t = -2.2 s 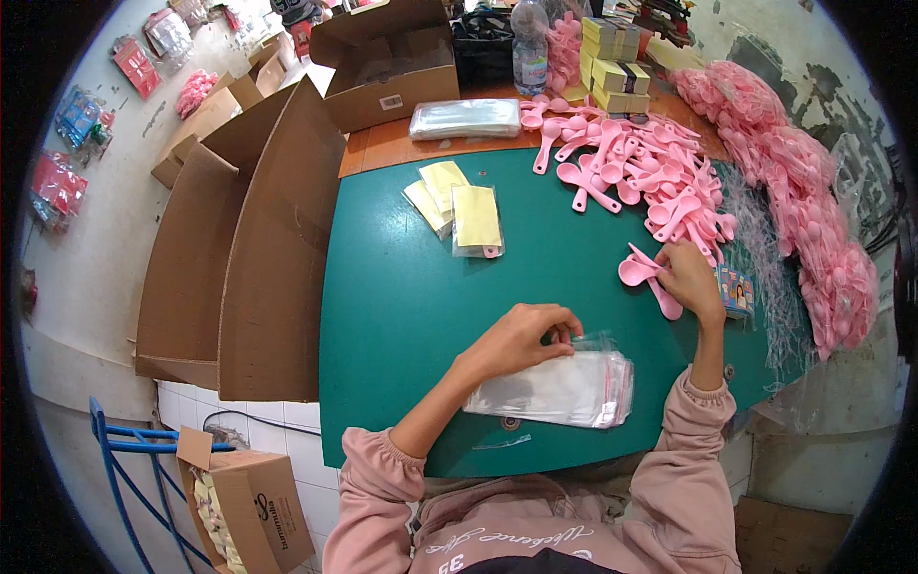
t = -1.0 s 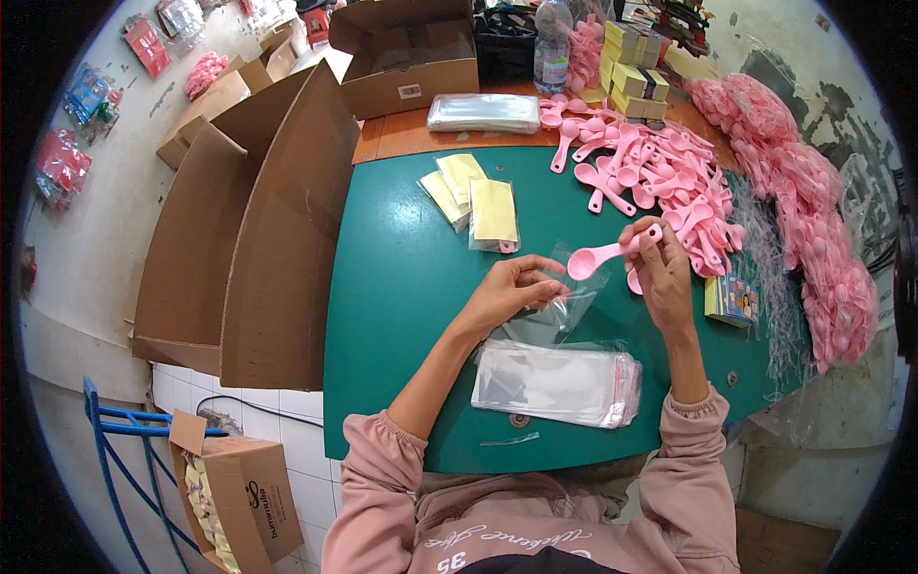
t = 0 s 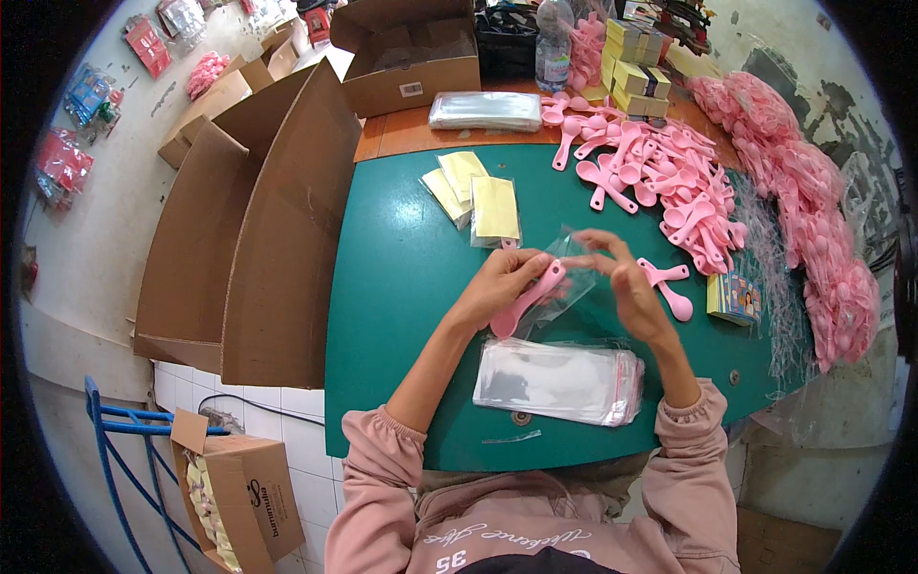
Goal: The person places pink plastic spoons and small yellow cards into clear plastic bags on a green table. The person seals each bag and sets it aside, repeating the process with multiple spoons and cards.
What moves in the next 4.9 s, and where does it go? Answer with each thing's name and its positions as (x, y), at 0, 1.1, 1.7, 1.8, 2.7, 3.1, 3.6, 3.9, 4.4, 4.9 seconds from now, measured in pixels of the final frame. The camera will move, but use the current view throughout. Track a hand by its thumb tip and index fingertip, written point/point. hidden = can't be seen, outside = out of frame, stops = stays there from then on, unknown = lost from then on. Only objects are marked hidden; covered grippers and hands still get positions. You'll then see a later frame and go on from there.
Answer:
pink plastic spoon: (528, 298) (524, 278) (547, 294) (546, 301) (540, 307) (541, 305) (566, 285) (548, 272) (544, 268) (569, 297)
clear plastic bag: (548, 287) (542, 272) (556, 297) (555, 299) (544, 295) (546, 292) (568, 273) (553, 263) (554, 263) (560, 272)
yellow-backed picture card: (739, 296) (604, 252) (567, 304) (559, 305) (556, 287) (558, 285) (580, 267) (556, 258) stops
left hand: (550, 256)/(564, 269) (551, 241)/(554, 252) (576, 263)/(577, 256) (578, 269)/(578, 251) (522, 540)/(549, 519) (531, 534)/(548, 518) (523, 257)/(517, 242) (521, 253)/(518, 243) (513, 243)/(514, 233) (549, 299)/(538, 263)
right hand: (611, 270)/(585, 251) (633, 236)/(637, 226) (596, 275)/(598, 266) (584, 280)/(584, 272) (572, 283)/(587, 281) (575, 280)/(576, 277) (593, 265)/(606, 265) (599, 269)/(601, 263) (587, 294)/(573, 276) (576, 295)/(569, 274)

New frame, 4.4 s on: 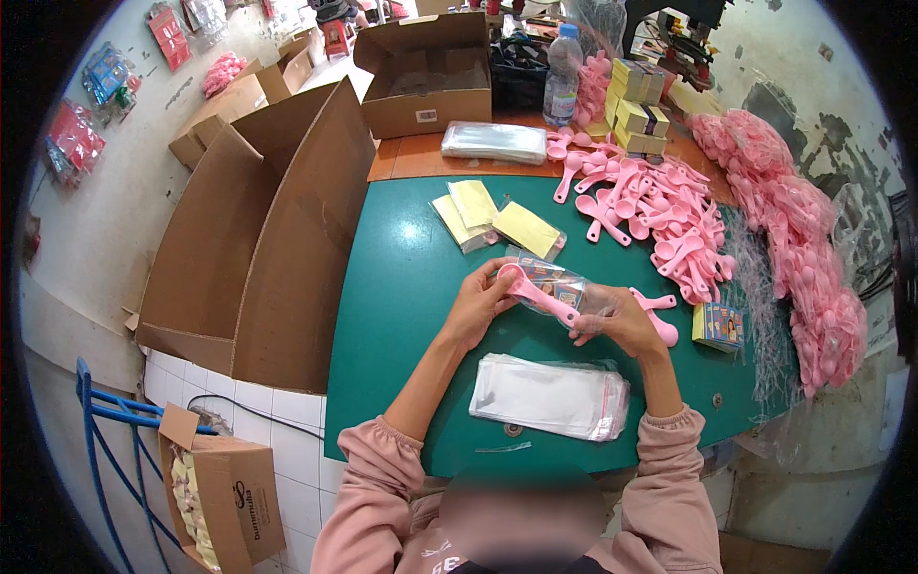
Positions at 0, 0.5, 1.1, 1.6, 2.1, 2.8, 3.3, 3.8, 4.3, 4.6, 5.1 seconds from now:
pink plastic spoon: (539, 294) (561, 322) (557, 308) hidden hidden hidden hidden (556, 310) (568, 305) (568, 311) (569, 319)
left hand: (513, 269)/(513, 260) (543, 323)/(534, 289) (537, 339)/(534, 287) (532, 317)/(533, 290) (536, 290)/(539, 283) (524, 320)/(526, 294) (535, 318)/(532, 288) (536, 308)/(542, 307) (534, 313)/(537, 302) (544, 316)/(539, 311) (551, 314)/(543, 315)
right hand: (578, 319)/(566, 303) (568, 320)/(562, 300) (568, 301)/(565, 278) (555, 330)/(554, 316) (555, 328)/(553, 318) (557, 326)/(557, 306) (540, 342)/(545, 328) (674, 272)/(682, 257) (580, 316)/(581, 308) stops

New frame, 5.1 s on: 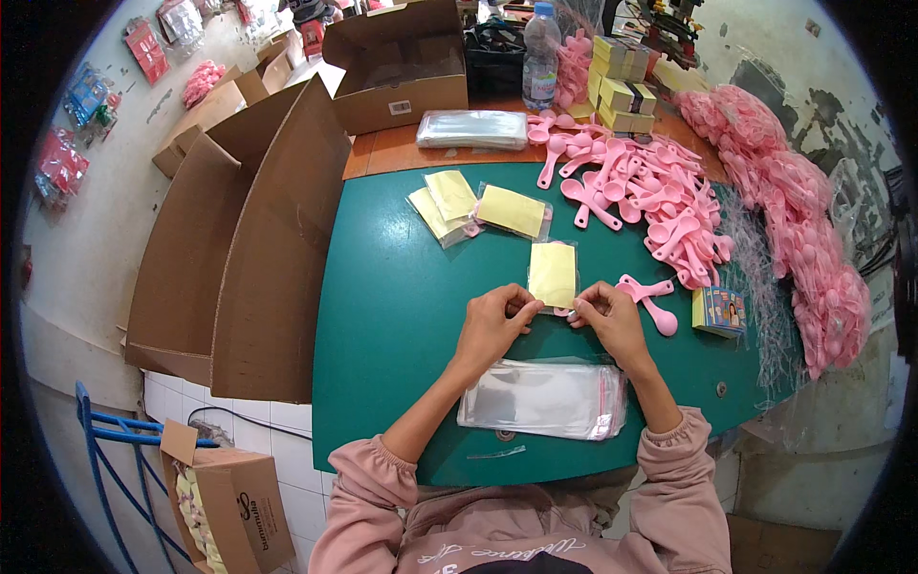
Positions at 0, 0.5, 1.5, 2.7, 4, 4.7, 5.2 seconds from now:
clear plastic bag: (552, 278) (554, 277) (440, 167) stops
yellow-backed picture card: (552, 274) (555, 273) (436, 165) stops
pink plastic spoon: (650, 290) (650, 290) (637, 270) (613, 289) (595, 312) (604, 303) (598, 305)
clear plastic bag: hidden hidden (539, 391) (549, 332) (542, 350) (548, 334) (552, 335)
left hand: (541, 306)/(532, 307) (536, 296)/(526, 290) (490, 225)/(478, 206) (550, 319)/(541, 300) (546, 306)/(549, 307) (552, 322)/(546, 312) (552, 318)/(551, 314)
right hand: (575, 302)/(577, 303) (574, 304)/(582, 296) (654, 281)/(655, 271) (650, 273)/(655, 260) (628, 294)/(634, 279) (637, 284)/(654, 274) (631, 287)/(647, 278)

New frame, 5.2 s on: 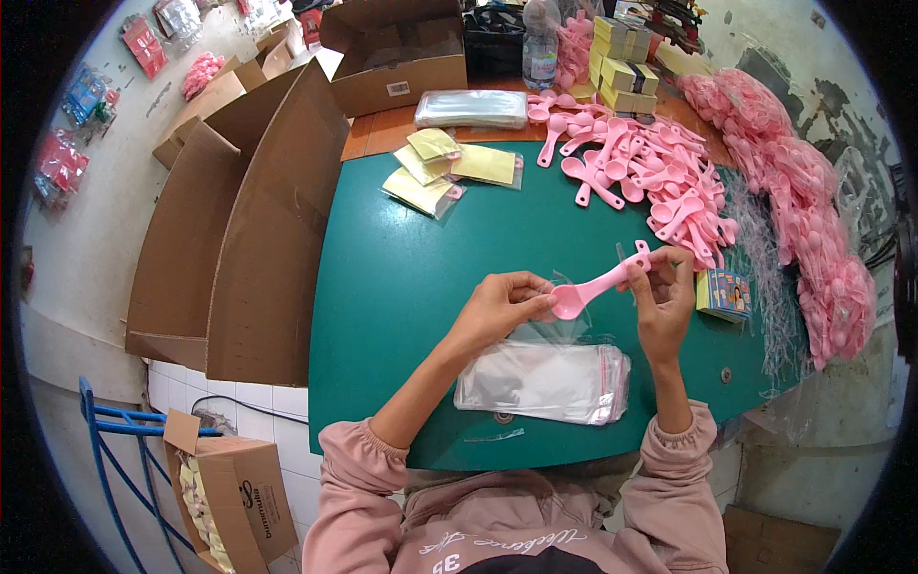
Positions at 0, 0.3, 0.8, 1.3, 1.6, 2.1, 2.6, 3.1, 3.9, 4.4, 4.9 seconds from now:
pink plastic spoon: (600, 284) (576, 303) (535, 283) (428, 288) (451, 271) (528, 297) (525, 304) (533, 296) (520, 275) (545, 274) (545, 275)
clear plastic bag: (552, 316) (563, 306) (530, 282) (401, 258) (456, 263) (538, 286) (538, 292) (560, 277) (534, 266) (556, 265) (525, 246)
yellow-backed picture card: (729, 291) (729, 291) (729, 291) (725, 290) (741, 291) (608, 241) (615, 260) (595, 264) (536, 260) (541, 256) (518, 229)
left hand: (553, 298)/(552, 293) (562, 297)/(567, 296) (508, 244)/(543, 257) (343, 188)/(393, 184) (458, 163)/(502, 170) (574, 243)/(571, 260) (581, 260)/(577, 267) (576, 276)/(581, 256) (493, 265)/(492, 235) (507, 266)/(512, 252) (511, 259)/(509, 239)
right hand: (633, 266)/(649, 256) (614, 273)/(618, 263) (744, 203)/(745, 193) (745, 294)/(755, 303) (761, 288)/(768, 286) (647, 241)/(642, 232) (654, 254)/(647, 239) (617, 265)/(620, 264) (566, 271)/(576, 272) (571, 258)/(573, 258) (547, 286)/(535, 264)

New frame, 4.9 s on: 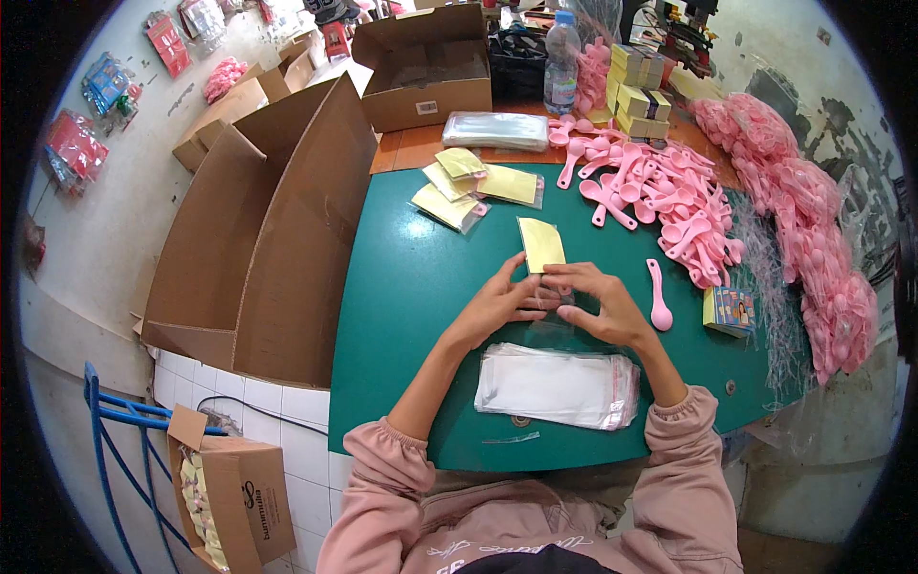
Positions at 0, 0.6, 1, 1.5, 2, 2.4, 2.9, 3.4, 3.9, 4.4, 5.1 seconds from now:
pink plastic spoon: (564, 290) (564, 291) (565, 283) (562, 282) (559, 281) (557, 283) (554, 286) (561, 273) (564, 283) (563, 286) (516, 255)
clear plastic bag: (545, 263) (552, 272) (561, 266) (565, 261) (550, 259) (551, 261) (546, 264) (548, 254) (546, 258) (546, 260) (502, 231)
yellow-backed picture card: (542, 245) (551, 252) (562, 246) (567, 248) (552, 245) (550, 250) (547, 250) (548, 242) (547, 251) (545, 252) (499, 224)
left hand: (533, 274)/(530, 255) (538, 287)/(534, 251) (543, 299)/(539, 268) (541, 293)/(543, 271) (533, 290)/(534, 263) (539, 300)/(535, 271) (535, 297)/(535, 268) (535, 282)/(546, 278) (534, 296)/(531, 288) (531, 287)/(522, 287) (564, 325)/(566, 296)
right hand: (566, 299)/(555, 279) (575, 273)/(577, 247) (580, 275)/(586, 256) (548, 328)/(553, 315) (562, 319)/(567, 307) (547, 333)/(550, 316) (571, 323)/(573, 313) (572, 298)/(575, 273) (572, 288)/(573, 288) (570, 277)/(576, 277) (648, 276)/(663, 269)

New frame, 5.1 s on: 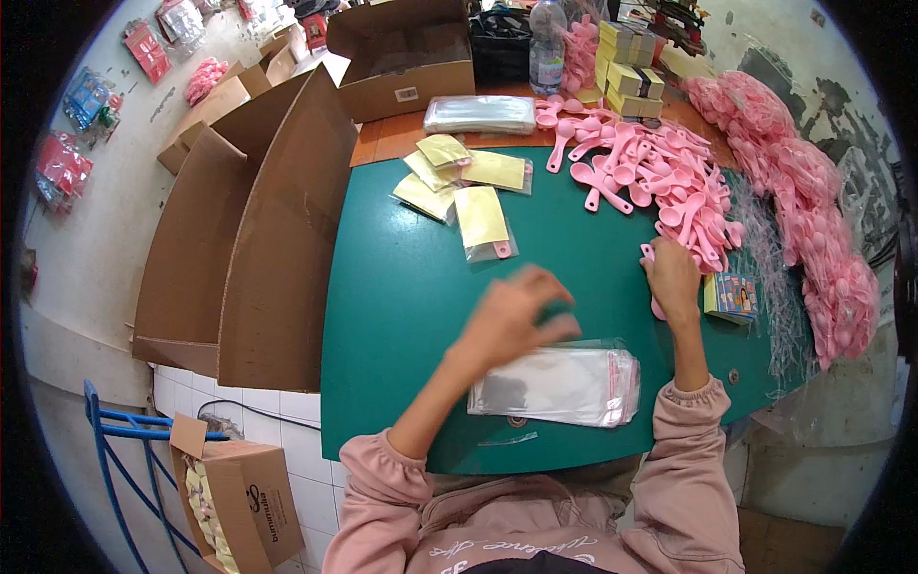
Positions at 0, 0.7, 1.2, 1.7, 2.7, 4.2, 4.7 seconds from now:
pink plastic spoon: (654, 281) (625, 270) (607, 282) (584, 263) (519, 293) (513, 298) (524, 316)
clear plastic bag: (554, 383) (542, 355) (544, 333) (543, 297) (536, 266) (534, 278) (546, 308)
yellow-backed picture card: (736, 294) (736, 294) (736, 294) (736, 294) (737, 295) (623, 240) (564, 302)
left hand: (555, 319)/(555, 287) (572, 338)/(571, 318) (556, 303)/(551, 300) (540, 279)/(539, 268) (513, 242)/(538, 253) (542, 249)/(547, 263) (563, 283)/(565, 274)
right hand: (642, 261)/(656, 253) (643, 225)/(639, 212) (620, 240)/(619, 232) (615, 235)/(621, 225) (742, 264)/(753, 258) (658, 235)/(657, 229) (595, 286)/(603, 280)

